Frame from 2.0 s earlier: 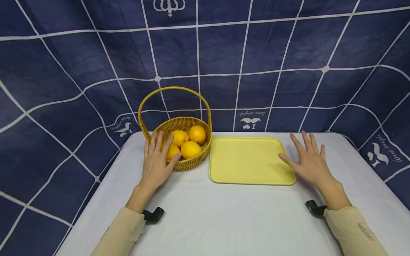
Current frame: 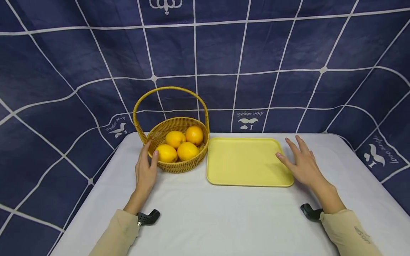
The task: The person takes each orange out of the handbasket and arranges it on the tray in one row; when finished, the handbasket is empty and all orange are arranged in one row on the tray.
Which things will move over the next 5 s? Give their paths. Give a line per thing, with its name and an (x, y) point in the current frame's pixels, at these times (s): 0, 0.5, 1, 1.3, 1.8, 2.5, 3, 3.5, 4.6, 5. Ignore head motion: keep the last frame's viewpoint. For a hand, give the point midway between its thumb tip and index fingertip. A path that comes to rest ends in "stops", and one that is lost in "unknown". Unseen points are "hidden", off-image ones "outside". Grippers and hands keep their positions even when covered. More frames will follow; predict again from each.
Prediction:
yellow orange: (187, 151) (187, 151) (187, 151) (187, 151) (187, 151) (186, 151) (185, 151) (186, 140) (217, 144) (216, 144)
right hand: (282, 148) (267, 144) unknown

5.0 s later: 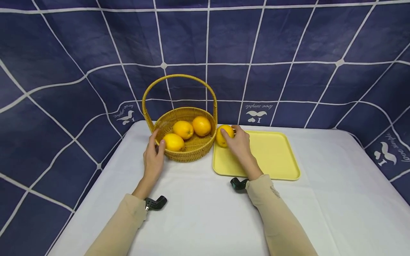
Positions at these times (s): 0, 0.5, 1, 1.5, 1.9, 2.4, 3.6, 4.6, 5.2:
yellow orange: (173, 142) (173, 142) (173, 142) (173, 142) (173, 142) (172, 141) (221, 122) (245, 135) (248, 136)
right hand: (225, 128) (217, 125) (204, 128) (186, 133) (171, 137) (166, 139) (218, 117) (246, 130) (246, 125)

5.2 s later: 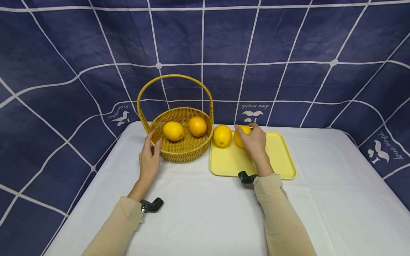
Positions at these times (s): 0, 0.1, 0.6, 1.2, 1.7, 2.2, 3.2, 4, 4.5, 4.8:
darker round orange: (197, 127) (197, 127) (197, 127) (197, 127) (197, 127) (196, 126) (190, 125) (243, 122) (268, 122) (267, 129)
right hand: (242, 125) (242, 123) (240, 119) (216, 125) (199, 127) (191, 123) (186, 121) (242, 116) (269, 116) (269, 123)

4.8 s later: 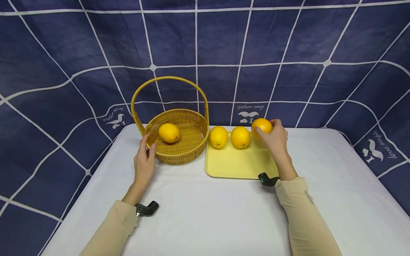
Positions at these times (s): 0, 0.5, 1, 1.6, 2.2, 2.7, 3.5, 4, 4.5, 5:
darker round orange: (261, 129) (257, 138) stops
right hand: (264, 124) (259, 133) (260, 130) (251, 120) (241, 124) (220, 125) (183, 123) (166, 126) (161, 128) (164, 130)

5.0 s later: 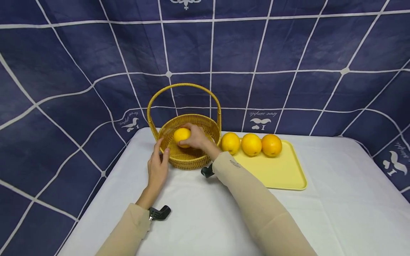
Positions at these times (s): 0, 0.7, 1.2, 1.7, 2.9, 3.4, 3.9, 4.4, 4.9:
yellow orange: (183, 137) (198, 135) (223, 138) (265, 140) (292, 145) stops
right hand: (177, 135) (191, 135) (218, 136) (261, 137) (294, 140) stops

